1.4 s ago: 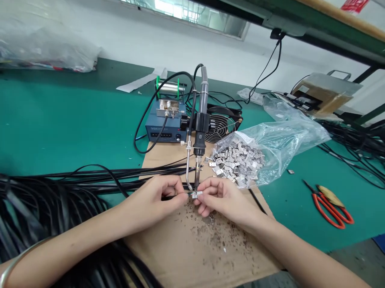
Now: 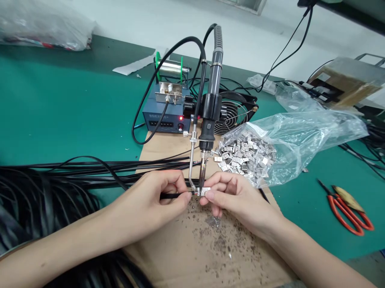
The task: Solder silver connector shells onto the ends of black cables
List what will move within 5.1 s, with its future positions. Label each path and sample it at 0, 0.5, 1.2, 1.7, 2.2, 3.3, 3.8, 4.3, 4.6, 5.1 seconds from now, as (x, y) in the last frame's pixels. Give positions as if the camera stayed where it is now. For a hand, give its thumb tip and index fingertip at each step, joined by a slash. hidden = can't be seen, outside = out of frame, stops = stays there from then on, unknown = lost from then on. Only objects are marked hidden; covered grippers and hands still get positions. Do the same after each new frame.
right hand: (199, 195)/(203, 191) (202, 196)/(206, 192) (199, 195)/(204, 192) (198, 197)/(202, 193) (201, 195)/(203, 193) (201, 197)/(203, 195) (203, 198)/(205, 196) (197, 199)/(202, 195) (198, 198)/(203, 196) (201, 203)/(203, 198)

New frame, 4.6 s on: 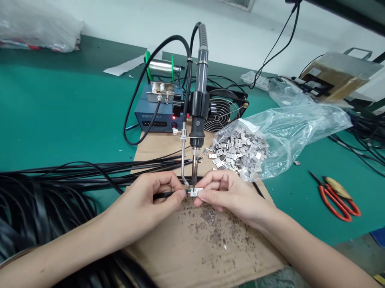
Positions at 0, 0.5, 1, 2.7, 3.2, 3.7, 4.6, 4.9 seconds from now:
black cable: hidden hidden hidden (128, 166) (145, 189) (173, 226) (163, 193) (164, 192)
silver connector shell: hidden hidden hidden hidden (260, 204) (223, 208) (202, 194) (196, 188)
left hand: (186, 192)/(182, 205) (189, 193)/(183, 204) (188, 194)/(181, 205) (122, 169)/(115, 179) unknown
right hand: (192, 194)/(197, 193) (194, 199)/(197, 194) (194, 200)/(198, 195) (230, 159)/(220, 162) (258, 203)/(256, 216) (226, 210)/(227, 217) (199, 206)/(201, 195) (191, 197)/(195, 187)

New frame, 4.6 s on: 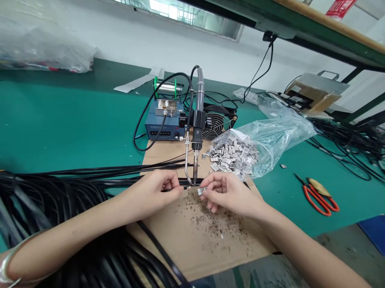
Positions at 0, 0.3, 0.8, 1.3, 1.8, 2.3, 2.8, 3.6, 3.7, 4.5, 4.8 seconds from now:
silver connector shell: (202, 191) (196, 186) stops
left hand: (184, 192)/(173, 197) (187, 187)/(176, 192) (186, 187)/(176, 195) (186, 188)/(175, 196) (187, 189)/(176, 197) (186, 188)/(176, 196) (185, 189)/(176, 198) (186, 189)/(176, 198) (186, 189)/(178, 199) (188, 190)/(184, 200) (188, 190)/(183, 200)
right hand: (199, 201)/(201, 192) (192, 193)/(196, 186) (193, 192)/(196, 185) (194, 187)/(197, 186) (194, 185)/(197, 184) (195, 185)/(198, 183) (193, 191)/(197, 185) (194, 190)/(197, 185) (193, 188)/(197, 184) (195, 190)/(197, 187) (197, 189)/(198, 187)

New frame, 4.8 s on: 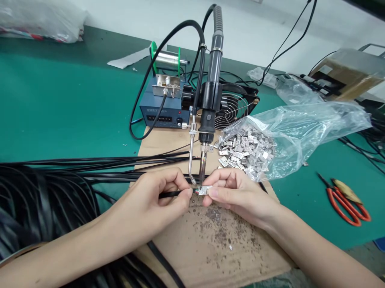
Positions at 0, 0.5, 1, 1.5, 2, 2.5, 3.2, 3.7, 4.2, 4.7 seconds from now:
black cable: (170, 194) (170, 193) (169, 195) (169, 194) (171, 198) (176, 276) hidden hidden hidden hidden
silver connector shell: (205, 190) (202, 191) (204, 193) (204, 192) (203, 198) outside hidden hidden hidden hidden
black cable: hidden hidden hidden hidden hidden hidden (131, 160) (131, 175) (167, 228) hidden
silver connector shell: hidden hidden hidden hidden hidden hidden hidden (235, 169) (257, 190) (221, 219)
left hand: (192, 193)/(185, 203) (194, 192)/(186, 201) (195, 193)/(187, 205) (194, 194)/(185, 204) (195, 200)/(184, 209) (180, 272)/outside (117, 158)/(118, 166) (117, 172)/(109, 183) (151, 225)/(160, 233) unknown
right hand: (203, 193)/(204, 190) (196, 198)/(201, 191) (201, 198)/(202, 193) (200, 197)/(201, 194) (199, 215)/(201, 200) (241, 175)/(235, 171) (232, 167)/(226, 171) (243, 172)/(230, 167) (255, 189)/(251, 197) (224, 220)/(231, 226)

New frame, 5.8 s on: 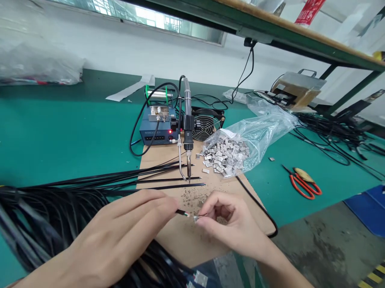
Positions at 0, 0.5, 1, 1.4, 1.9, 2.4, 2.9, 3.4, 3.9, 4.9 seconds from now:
black cable: (180, 212) (159, 218) (156, 221) (158, 216) (149, 220) (151, 219) (156, 222) (166, 190) stops
silver connector shell: (197, 218) (201, 223) (183, 225) (180, 222) (196, 216) (178, 223) (201, 206) (191, 186) (191, 184) (193, 180)
left hand: (161, 216)/(179, 213) (181, 213)/(169, 230) (178, 215)/(172, 235) (177, 211)/(172, 232) (171, 217)/(158, 236) (176, 215)/(166, 232) (177, 214)/(164, 231) (182, 188)/(176, 195) stops
right hand: (193, 223)/(201, 222) (191, 227)/(207, 221) (169, 223)/(184, 218) (169, 218)/(184, 217) (193, 205)/(197, 212) (165, 222)/(183, 219) (195, 203)/(203, 202) (191, 192)/(192, 184) (190, 188)/(191, 183) (190, 189)/(193, 180)

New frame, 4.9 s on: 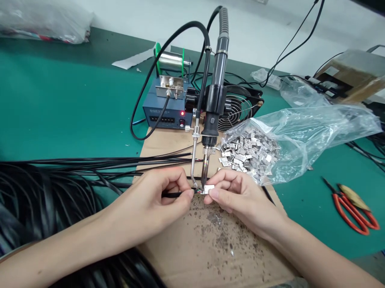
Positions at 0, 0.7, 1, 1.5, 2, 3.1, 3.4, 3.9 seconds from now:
right hand: (203, 203)/(208, 189) (204, 201)/(208, 188) (200, 205)/(206, 188) (203, 204)/(208, 189) (203, 203)/(208, 189) (202, 201)/(207, 190) (200, 203)/(206, 190) (206, 195)/(208, 192)

